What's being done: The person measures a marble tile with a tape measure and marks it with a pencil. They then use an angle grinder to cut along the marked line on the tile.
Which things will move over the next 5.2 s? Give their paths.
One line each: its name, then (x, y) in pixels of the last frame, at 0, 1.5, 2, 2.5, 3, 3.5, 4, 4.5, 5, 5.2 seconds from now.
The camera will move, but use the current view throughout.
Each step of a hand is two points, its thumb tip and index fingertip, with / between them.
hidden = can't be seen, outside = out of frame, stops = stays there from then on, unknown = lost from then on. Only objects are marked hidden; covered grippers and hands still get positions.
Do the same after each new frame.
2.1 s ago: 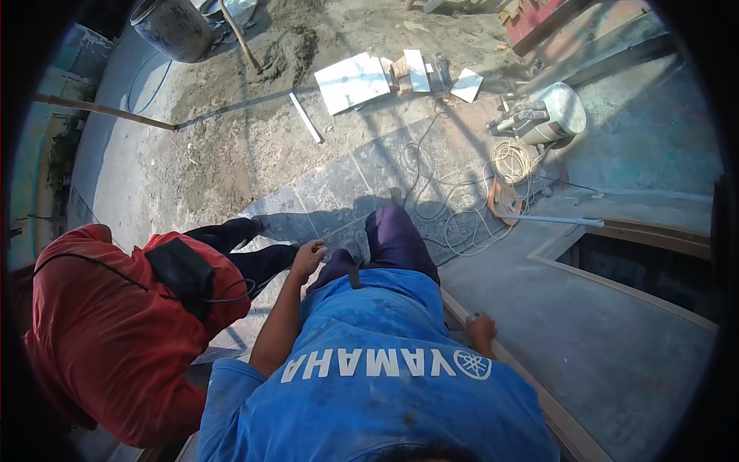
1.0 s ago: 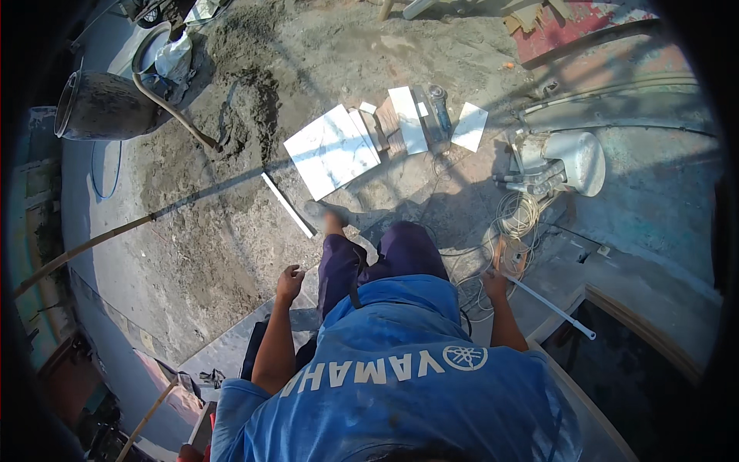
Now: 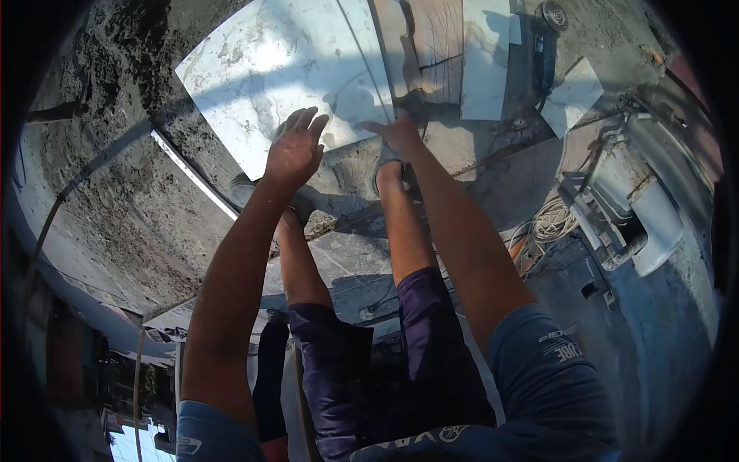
large square marble tile: (281, 79) (197, 133) (208, 124) (254, 91) (274, 86) (307, 65) (298, 58) stops
long narrow marble tile: (485, 52) (485, 52) (485, 52) (485, 52) (485, 52) (485, 52) (485, 52) (485, 52) (480, 38) (477, 34)
black and yellow tape measure: hidden hidden hidden (417, 172) (446, 191) (455, 189) (454, 204) (422, 169) (380, 49) (357, 37)
left hand: (318, 146)/(325, 116) (225, 180)/(222, 175) (248, 167)/(239, 169) (301, 105)/(296, 111) (331, 79)/(327, 83) (399, 122)/(402, 101) (457, 237)/(448, 183) (426, 166)/(418, 174) (389, 13)/(398, 26) (370, 1)/(377, 9)
right hand: (365, 128)/(381, 115) (281, 215)/(286, 201) (270, 161)/(270, 154) (419, 184)/(430, 175) (447, 199)/(455, 195) (459, 203)/(463, 190) (464, 222)/(461, 188) (471, 131)/(471, 108) (457, 62)/(500, 39) (461, 62)/(495, 29)

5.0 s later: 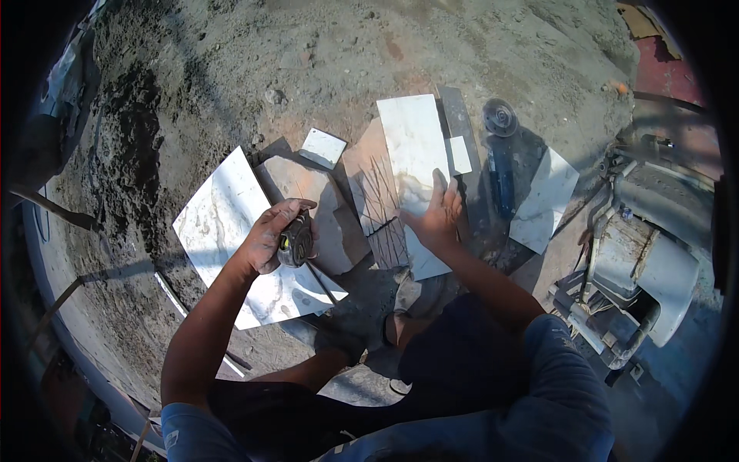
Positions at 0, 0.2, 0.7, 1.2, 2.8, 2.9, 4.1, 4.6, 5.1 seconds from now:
long narrow marble tile: (417, 179) (413, 176) (401, 196) (397, 201) stops
black and yellow tape measure: (296, 240) (273, 232) (298, 258) (365, 252) (433, 112) (431, 111) (436, 119) (436, 112) (438, 106)
left hand: (295, 201)/(313, 207) (273, 195)/(289, 194) (322, 232)/(322, 229) (380, 232)/(373, 239) (354, 110)/(353, 110) (355, 109)/(354, 108) (361, 113)/(362, 113) (392, 110)/(390, 104) (396, 108)/(396, 103)
right hand: (400, 213)/(439, 171) (405, 211)/(430, 161) (437, 208)/(380, 218) (412, 208)/(376, 202) (426, 121)/(416, 106) (425, 120)/(415, 105) (432, 131)/(433, 97) (435, 120)/(433, 97) (438, 117)/(438, 92)

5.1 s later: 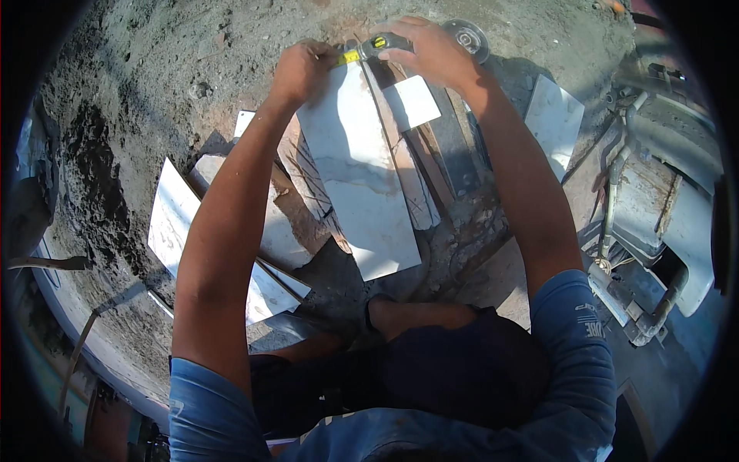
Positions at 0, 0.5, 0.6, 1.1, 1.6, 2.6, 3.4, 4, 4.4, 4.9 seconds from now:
black and yellow tape measure: (386, 44) (379, 42) (378, 42) (394, 45) (391, 39) (395, 38) (405, 37) (398, 38) stops
short pencil: hidden hidden hidden (465, 231) (401, 132) (372, 74) hidden hidden hidden (371, 75)
left hand: (335, 59)/(336, 53) (333, 56)/(335, 52) (331, 58)/(333, 54) (343, 60)/(343, 56) (339, 52)/(333, 56) (344, 65)/(346, 58) stops
right hand: (384, 57)/(380, 26) (446, 184)/(454, 184) (442, 221)/(447, 223) (456, 226)/(460, 228) (393, 130)/(392, 109) (356, 72)/(362, 64) stops

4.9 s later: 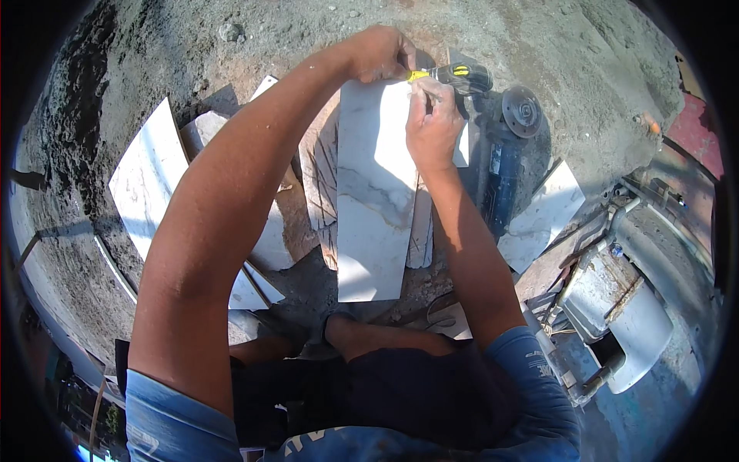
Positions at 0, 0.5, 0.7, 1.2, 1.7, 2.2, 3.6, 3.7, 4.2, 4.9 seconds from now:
black and yellow tape measure: (465, 76) (465, 76) (466, 76) (467, 78) (459, 75) (449, 81) (429, 255) (438, 239) (430, 233) (431, 240)
left hand: (402, 78)/(407, 71) (401, 77)/(406, 69) (401, 78)/(406, 70) (402, 78)/(408, 73) (394, 74)/(397, 66) (387, 68)/(373, 62) (357, 251)/(357, 247) (358, 233)/(357, 232) (350, 230)/(344, 219) (349, 229)/(350, 224)
right hand: (413, 90)/(423, 86) (413, 88)/(423, 84) (414, 90)/(424, 86) (414, 91)/(423, 87) (485, 79)/(490, 69) (442, 81)/(451, 67) (424, 263)/(433, 243) (429, 249)/(438, 229) (423, 240)/(432, 225) (424, 250)/(429, 227)

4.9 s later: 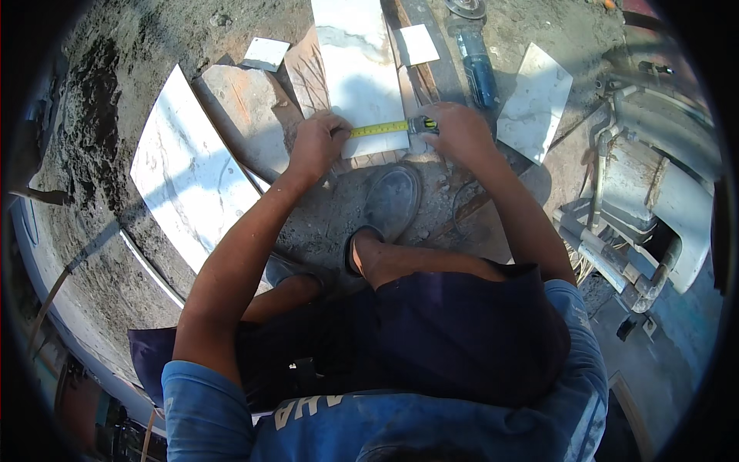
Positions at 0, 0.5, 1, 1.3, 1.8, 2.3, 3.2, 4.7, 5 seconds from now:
short pencil: hidden hidden (469, 103) (410, 151) (403, 153) (402, 151) (398, 146) stops
left hand: (345, 132)/(346, 129) (354, 132)/(354, 128) (374, 129)/(374, 124) (374, 128)/(378, 125) (377, 129)/(377, 124) stops
right hand: (424, 137)/(421, 116) (428, 139)/(424, 112) (446, 116)/(435, 89) (406, 155)/(407, 131) (395, 150)/(401, 147) (394, 149)/(401, 145) (390, 144)/(398, 142) (390, 142)/(398, 143) (388, 144)/(397, 135)

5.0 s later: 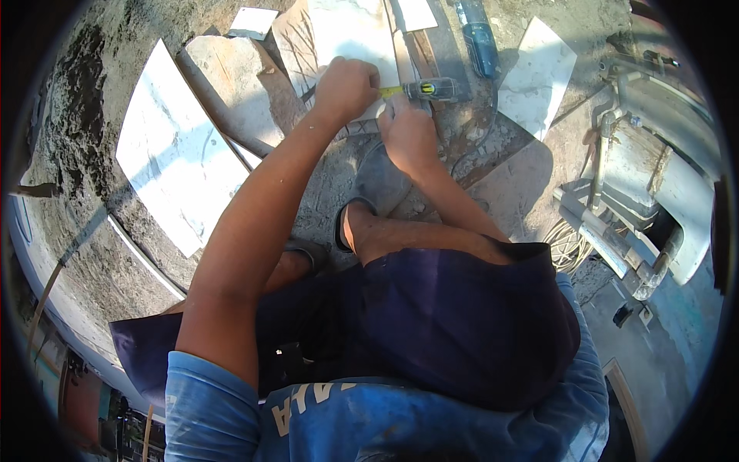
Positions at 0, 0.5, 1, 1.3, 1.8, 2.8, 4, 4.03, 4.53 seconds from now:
large square marble tile: (174, 150) (174, 150) (174, 150) (190, 150) (213, 146) (214, 145) (249, 77) (250, 80) (254, 88)
black and yellow tape measure: (432, 89) (430, 96) (480, 102) (500, 147) (503, 140) stops
left hand: (373, 93)/(367, 88) (365, 96)/(362, 92) outside (136, 130)/(122, 134) (179, 239)/(186, 252) (214, 239)/(224, 241) (137, 82)/(138, 90) (138, 83)/(140, 91) (148, 78)/(150, 91)
right hand: (382, 112)/(392, 102) (431, 105)/(427, 77) (476, 116)/(488, 97) (503, 156)/(508, 144) (448, 42)/(435, 22) (166, 42)/(177, 37) (370, 118)/(373, 132) (367, 122)/(371, 137) (386, 110)/(397, 124)

